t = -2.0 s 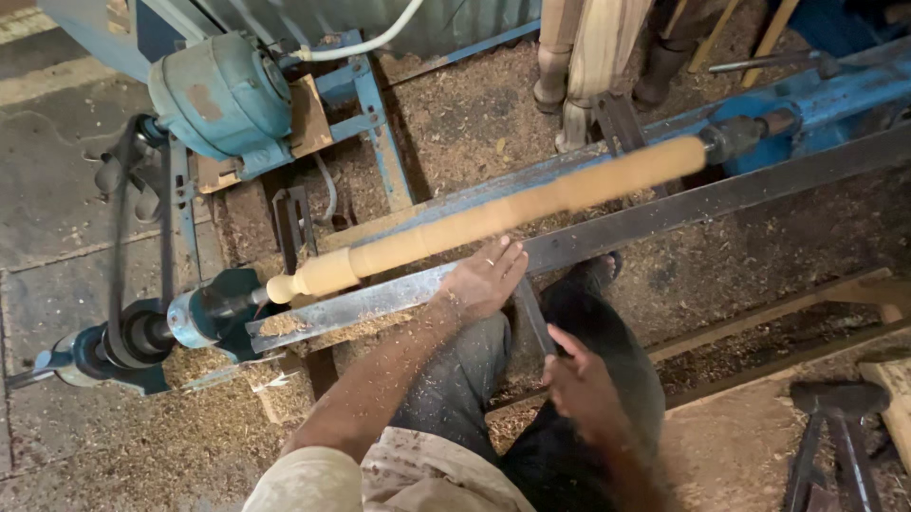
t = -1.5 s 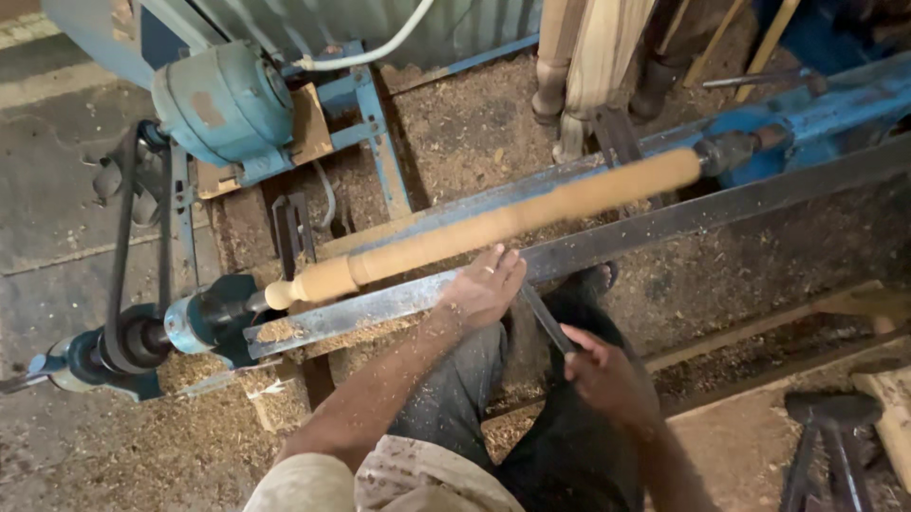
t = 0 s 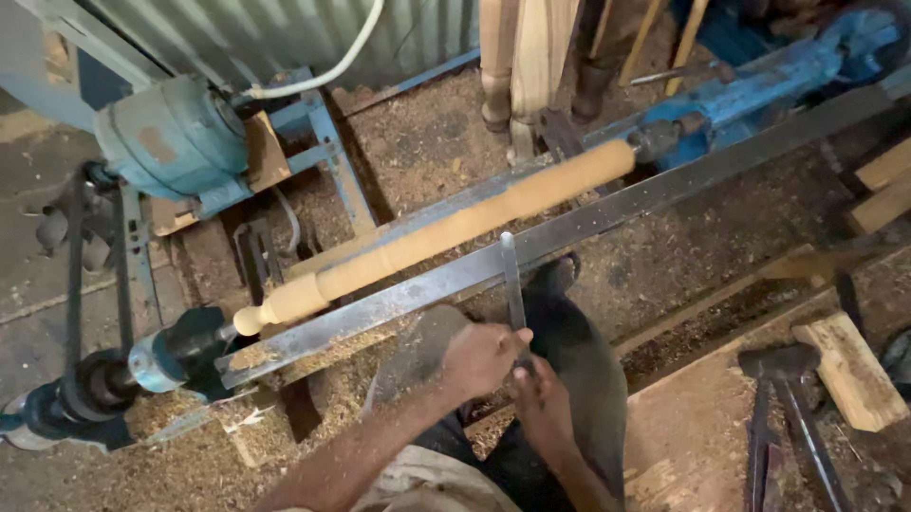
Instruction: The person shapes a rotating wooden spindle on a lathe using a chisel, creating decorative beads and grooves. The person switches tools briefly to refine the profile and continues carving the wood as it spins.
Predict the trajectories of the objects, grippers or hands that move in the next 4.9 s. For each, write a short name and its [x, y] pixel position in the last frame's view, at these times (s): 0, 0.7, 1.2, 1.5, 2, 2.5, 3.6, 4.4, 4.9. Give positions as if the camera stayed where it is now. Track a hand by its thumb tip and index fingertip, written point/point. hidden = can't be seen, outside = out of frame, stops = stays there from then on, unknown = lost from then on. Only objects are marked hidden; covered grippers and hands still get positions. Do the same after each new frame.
flat steel turning chisel: [517, 310] [535, 302] [531, 307] [528, 309] [508, 313] [502, 312] [494, 323] [479, 327] [477, 323]
left hand: [521, 340]/[509, 349] [511, 287]/[533, 258] [506, 290]/[521, 262] [502, 292]/[516, 265] [478, 303]/[492, 273] [483, 295]/[503, 268] [461, 307]/[472, 282] [461, 304]/[480, 277] [455, 304]/[476, 273]
right hand: [517, 370]/[515, 357] [538, 337]/[539, 313] [545, 347]/[543, 319] [542, 347]/[539, 320] [533, 354]/[525, 328] [508, 356]/[509, 329] [512, 358]/[506, 330] [482, 370]/[486, 341] [478, 364]/[482, 337]

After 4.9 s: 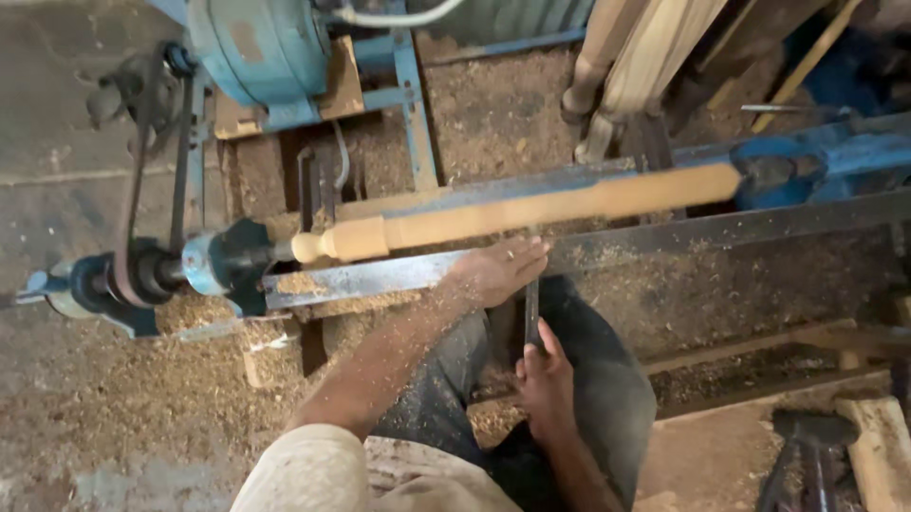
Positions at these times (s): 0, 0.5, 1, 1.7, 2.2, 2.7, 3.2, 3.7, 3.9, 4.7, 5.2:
flat steel turning chisel: [532, 307] [524, 315] [519, 312] [476, 316] [464, 318] [473, 326] [447, 325] [460, 318] [459, 315] [452, 318] [443, 332]
left hand: [514, 283]/[544, 258] [501, 286]/[515, 263] [487, 287]/[504, 262] [441, 293]/[457, 267] [429, 294]/[445, 268] [455, 296]/[482, 269] [427, 303]/[447, 278] [424, 298]/[438, 272] [413, 302]/[437, 272] [454, 343]/[454, 356] [423, 308]/[444, 286]
right hand: [526, 348]/[532, 322] [531, 357]/[533, 325] [532, 355]/[530, 325] [492, 352]/[491, 325] [476, 351]/[478, 324] [466, 366]/[476, 339] [449, 362]/[459, 334] [481, 355]/[481, 328] [484, 348]/[482, 319] [452, 376]/[465, 345] [452, 382]/[462, 353]

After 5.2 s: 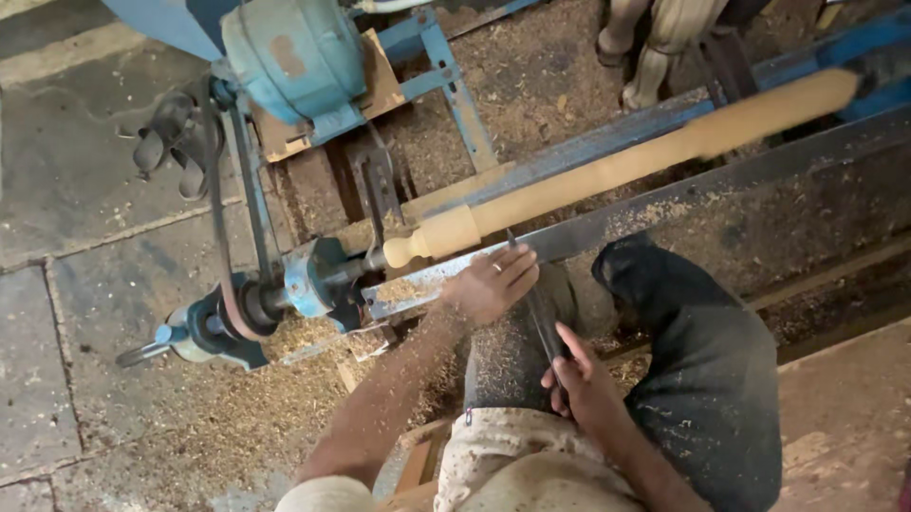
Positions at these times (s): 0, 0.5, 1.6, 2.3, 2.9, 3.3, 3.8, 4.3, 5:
right hand: [558, 361]/[558, 330] [550, 359]/[550, 325] [542, 353]/[541, 319] [539, 358]/[540, 323] [559, 349]/[553, 314] [560, 348]/[555, 314] [557, 353]/[555, 319] [564, 348]/[562, 315] [565, 349]/[560, 317]

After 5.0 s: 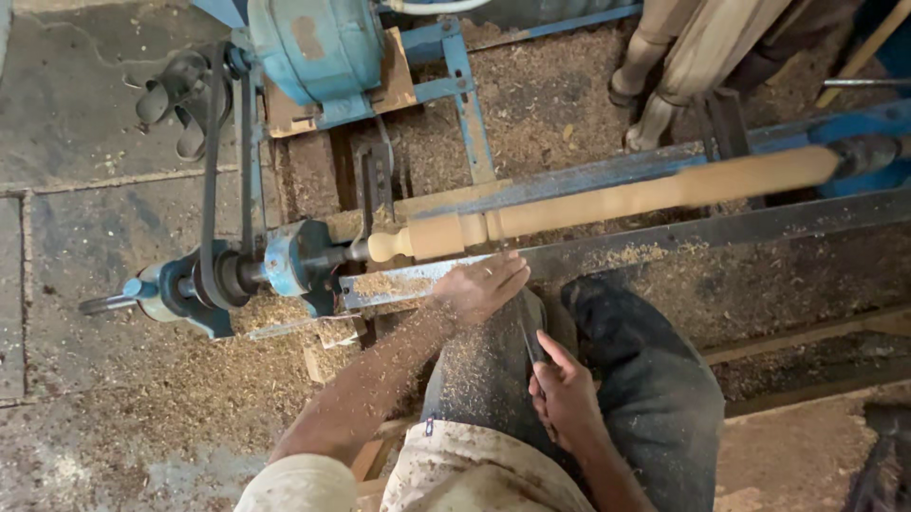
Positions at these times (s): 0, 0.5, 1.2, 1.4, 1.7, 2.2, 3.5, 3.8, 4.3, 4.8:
flat steel turning chisel: [525, 321] [526, 319] [540, 317] [530, 321] [521, 323] [531, 317] [537, 312] [534, 313] [547, 320] [692, 308]
left hand: [503, 289]/[524, 267] [503, 290]/[525, 267] [505, 293]/[530, 267] [504, 292]/[527, 269] [504, 290]/[530, 271] [506, 291]/[529, 271] [507, 282]/[530, 260] [500, 281]/[524, 256] [521, 291]/[552, 264] [692, 290]/[717, 275]
right hand: [537, 366]/[537, 333] [533, 363]/[535, 329] [560, 362]/[556, 331] [537, 367]/[539, 334] [520, 369]/[529, 338] [540, 368]/[541, 332] [548, 353]/[546, 319] [544, 354]/[541, 321] [550, 357]/[552, 328] [693, 368]/[700, 340]

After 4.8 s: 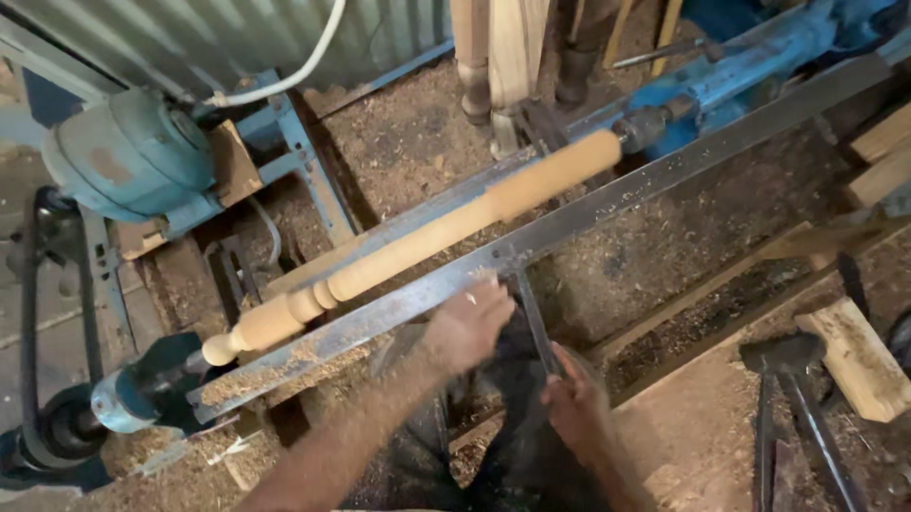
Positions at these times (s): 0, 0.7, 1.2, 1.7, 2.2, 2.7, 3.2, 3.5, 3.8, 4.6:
flat steel turning chisel: [535, 324] hidden hidden hidden [489, 313] [500, 321] [501, 310] [507, 306] stops
left hand: [504, 319]/[518, 299] [563, 177]/[594, 138] [601, 163]/[629, 132] [568, 186]/[594, 158] [472, 262]/[497, 236] [473, 301]/[480, 273] [472, 286]/[490, 254] stops
right hand: [551, 381]/[554, 349] [617, 322]/[598, 304] unknown

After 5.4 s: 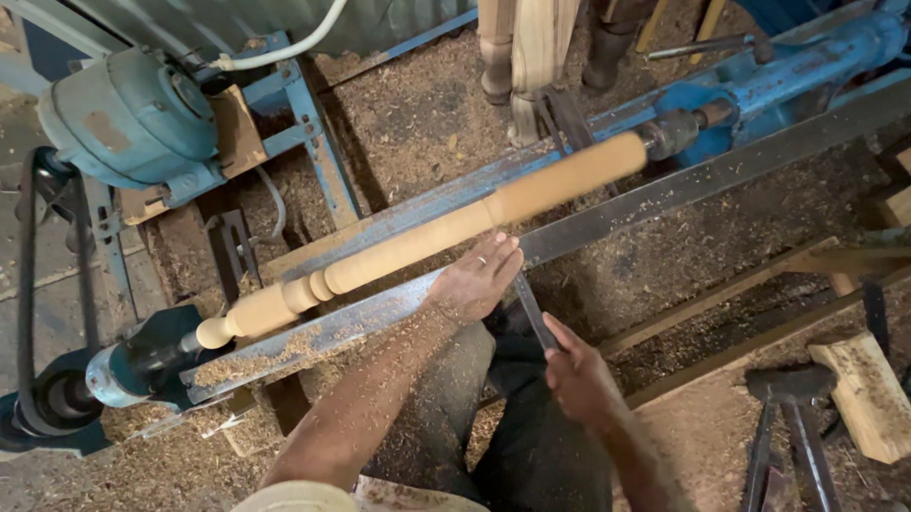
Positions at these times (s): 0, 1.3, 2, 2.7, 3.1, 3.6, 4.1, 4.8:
flat steel turning chisel: [534, 313] [539, 314] [539, 310] [528, 315] [531, 312] [529, 311] [527, 331] [527, 327]

